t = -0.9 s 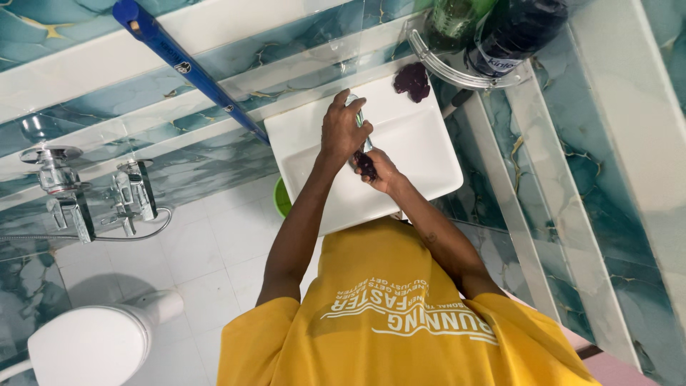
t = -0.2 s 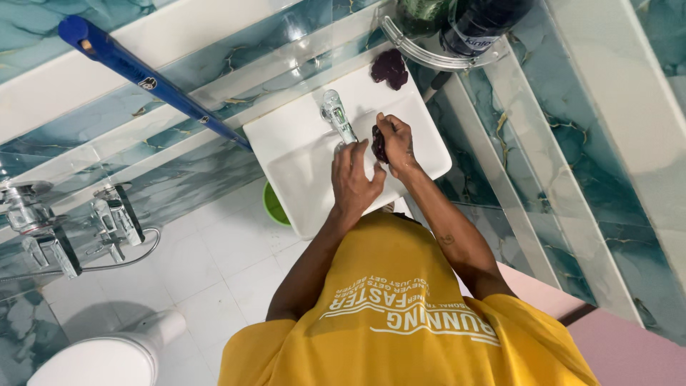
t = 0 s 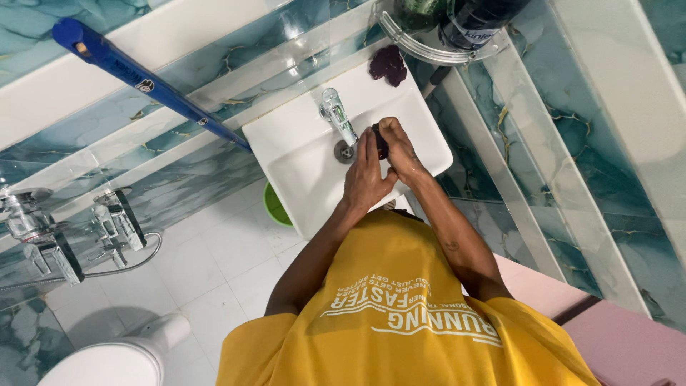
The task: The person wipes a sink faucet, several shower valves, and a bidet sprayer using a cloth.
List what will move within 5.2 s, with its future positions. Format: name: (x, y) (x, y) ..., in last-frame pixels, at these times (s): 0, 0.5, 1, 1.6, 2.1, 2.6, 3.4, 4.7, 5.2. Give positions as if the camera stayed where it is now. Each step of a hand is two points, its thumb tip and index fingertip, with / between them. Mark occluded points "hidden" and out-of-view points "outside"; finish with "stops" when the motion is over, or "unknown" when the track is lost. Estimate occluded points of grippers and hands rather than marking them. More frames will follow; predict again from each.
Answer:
dark purple cloth: (381, 143) (389, 155) (388, 148) hidden hidden hidden (386, 164) hidden (349, 168)
left hand: (390, 170)/(368, 129) (381, 162)/(379, 147) (371, 158)/(378, 122) (381, 153)/(378, 154) (375, 162)/(377, 158) (383, 161)/(388, 156) (379, 164)/(378, 159) (348, 166)/(343, 164) (350, 173)/(349, 170)
right hand: (382, 123)/(377, 131) (387, 173)/(384, 131) (381, 161)/(386, 151) (384, 174)/(393, 167) (386, 167)/(391, 167) (389, 190)/(393, 187) (389, 166)/(392, 163) (356, 176)/(361, 177) (354, 167)/(361, 167)

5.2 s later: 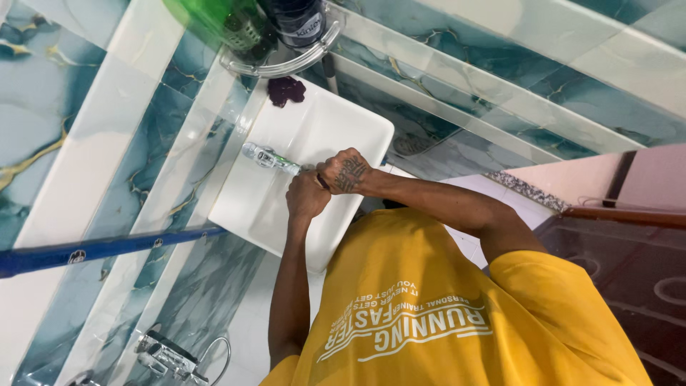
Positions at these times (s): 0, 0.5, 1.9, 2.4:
dark purple cloth: (322, 180) (333, 162) (327, 168) (332, 158)
left hand: (325, 184)/(323, 181) (323, 166)/(318, 147) (327, 174)/(324, 173) (340, 171)/(328, 156)
right hand: (324, 177)/(331, 173) (337, 177)/(337, 169) (327, 161)/(337, 159) (338, 163)/(338, 151)

